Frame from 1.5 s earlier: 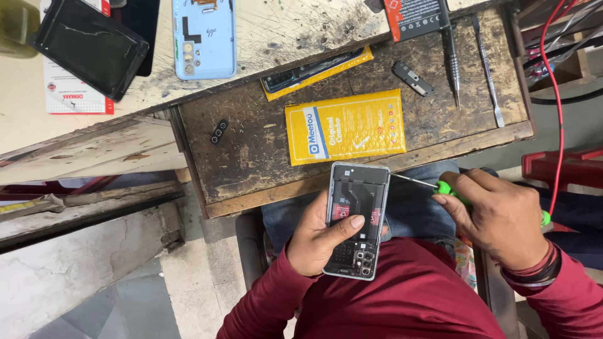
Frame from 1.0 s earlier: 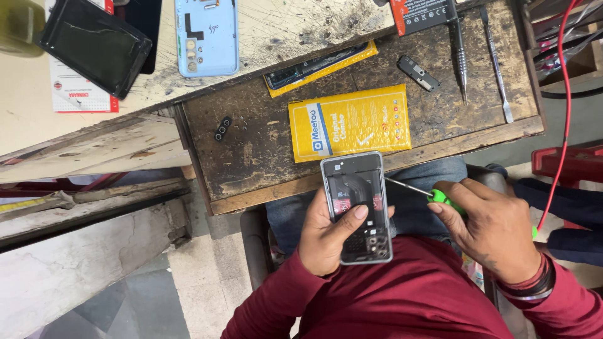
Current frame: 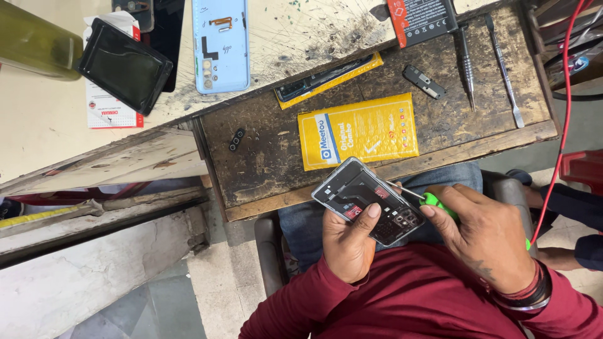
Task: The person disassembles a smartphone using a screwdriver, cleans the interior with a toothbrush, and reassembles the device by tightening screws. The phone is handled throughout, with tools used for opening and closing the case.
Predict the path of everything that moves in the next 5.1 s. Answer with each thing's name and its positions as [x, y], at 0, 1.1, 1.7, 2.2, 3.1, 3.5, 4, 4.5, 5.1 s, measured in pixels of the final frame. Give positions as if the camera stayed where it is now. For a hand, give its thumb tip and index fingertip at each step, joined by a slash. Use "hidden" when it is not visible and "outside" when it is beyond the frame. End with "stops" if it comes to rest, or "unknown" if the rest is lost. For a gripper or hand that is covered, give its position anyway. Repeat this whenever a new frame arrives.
smartphone without back cover: [367, 202] [372, 204] [362, 199] [369, 203] [333, 190] [334, 190] [337, 191] [344, 194] [354, 199]
green electric screwdriver: [454, 212] [442, 203] [441, 205] [438, 201] [476, 224] [473, 222] [464, 219] [451, 213] [442, 207]
left hand: [377, 207]/[377, 185] [381, 209]/[381, 188] [371, 203]/[373, 186] [378, 208]/[372, 185] [343, 195]/[320, 166] [344, 195]/[322, 168] [347, 198]/[327, 167] [355, 201]/[335, 170] [366, 204]/[352, 175]
right hand: [424, 208]/[429, 194] [415, 198]/[418, 183] [411, 201]/[417, 187] [408, 195]/[411, 180] [443, 222]/[452, 208] [439, 220]/[449, 206] [433, 216]/[441, 202] [420, 211]/[426, 197] [411, 206]/[420, 190]

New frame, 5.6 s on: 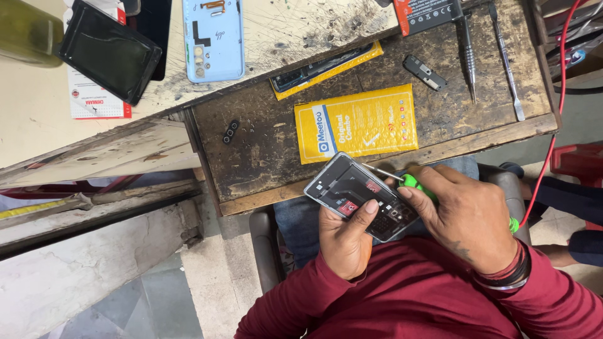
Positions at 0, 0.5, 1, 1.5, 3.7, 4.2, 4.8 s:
smartphone without back cover: [361, 197] [356, 174] [367, 125] [358, 128] stops
green electric screwdriver: [435, 193] [507, 172] [542, 170] [521, 206] outside stops
left hand: [376, 204]/[371, 183] [360, 186]/[356, 148] [361, 127]/[388, 90] [409, 201]/[412, 184] [341, 160]/[343, 140] [347, 173]/[333, 125] [349, 164]/[330, 103]
right hand: [402, 190]/[409, 172] [482, 155]/[490, 155] [518, 161]/[522, 155] [451, 217]/[454, 187] unknown

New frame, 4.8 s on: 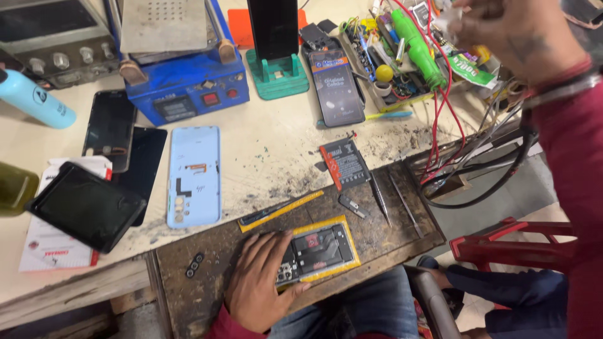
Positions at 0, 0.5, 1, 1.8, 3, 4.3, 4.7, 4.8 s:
small white cloth wipe: [449, 21] [379, 307] [381, 318] [384, 333] [308, 251] [299, 264] stops
left hand: [306, 284]/[287, 232] [294, 290]/[271, 237] [295, 291]/[268, 233] [285, 244]/[281, 244] [291, 288]/[269, 239] stops
right hand: [449, 27]/[456, 28] [389, 311]/[385, 304] outside [391, 333]/[385, 330] [330, 250]/[310, 246] [324, 283]/[296, 270] [325, 280]/[299, 272] [324, 278]/[298, 271]

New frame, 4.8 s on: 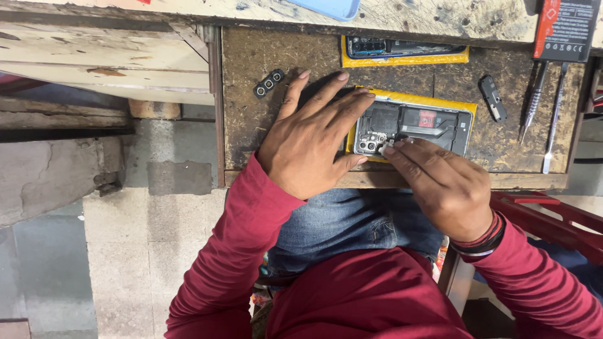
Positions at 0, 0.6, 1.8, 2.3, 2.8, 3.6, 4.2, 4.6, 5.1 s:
smartphone without back cover: [413, 130] [413, 130] [413, 130] [413, 130] [417, 144] [423, 147] [424, 116] [420, 153] [412, 171]
small white cloth wipe: [392, 143] [370, 143] [385, 146] [371, 97] [423, 110] [529, 117] stops
left hand: [362, 161]/[368, 94] [361, 159]/[369, 93] [361, 162]/[367, 94] [362, 162]/[363, 83] [357, 165]/[386, 92] [373, 171]/[392, 92] [373, 96]/[455, 83] [373, 131]/[442, 130] [367, 152]/[431, 145]
right hand: [409, 168]/[386, 147] [393, 164]/[373, 144] [397, 167]/[382, 149] [380, 154]/[376, 100] [452, 124]/[441, 107] [443, 184]/[454, 143] [435, 158]/[413, 151] outside outside

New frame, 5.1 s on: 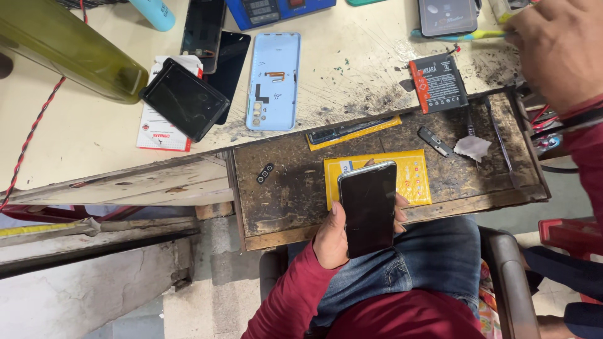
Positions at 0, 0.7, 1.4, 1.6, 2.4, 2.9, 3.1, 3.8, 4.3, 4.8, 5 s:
smartphone without back cover: [368, 209] [367, 224] [376, 251] [384, 255] [367, 252] [368, 252] [374, 254] [369, 251] stops
blue and yellow-green toothbrush: [475, 35] [571, 45] [457, 206] [445, 215] [453, 214] [449, 214] [442, 215] [436, 214] stops
left hand: [329, 203]/[391, 188] [332, 208]/[386, 188] [349, 224]/[394, 211] [350, 229]/[389, 201] [349, 235]/[386, 203] [349, 234]/[384, 204] [349, 236]/[385, 204] [345, 234]/[379, 202] stops
right hand: [514, 34]/[517, 31] [564, 90]/[552, 70] [508, 221]/[461, 201] [505, 223]/[459, 207] [501, 224]/[457, 209] [502, 225]/[454, 208] [501, 224]/[453, 207] [496, 222]/[448, 207] [495, 221]/[447, 207] [490, 224]/[443, 209] [489, 223]/[441, 209]

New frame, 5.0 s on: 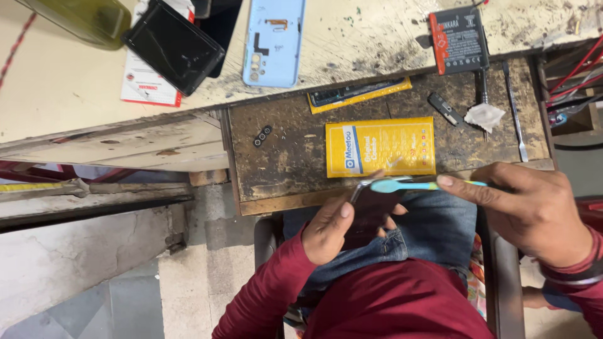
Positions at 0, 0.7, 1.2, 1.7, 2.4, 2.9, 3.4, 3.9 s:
smartphone without back cover: [372, 214] [368, 214] [370, 212] [367, 210] [362, 210] [329, 181] [334, 144] [335, 147]
blue and yellow-green toothbrush: [436, 186] [441, 185] [439, 185] [441, 183] [448, 179] [539, 124] [459, 168] [476, 142]
left hand: [343, 204]/[378, 172] [341, 205]/[377, 173] [342, 203]/[378, 172] [342, 201]/[379, 170] [342, 200]/[379, 168] [287, 166]/[330, 129] [293, 129]/[337, 99] [293, 134]/[338, 104]
right hand: [492, 196]/[446, 180] [493, 198]/[449, 180] [493, 200]/[448, 180] [496, 198]/[449, 179] [498, 197]/[450, 178] [549, 144]/[549, 120] [484, 179]/[480, 169] [497, 156]/[488, 139]

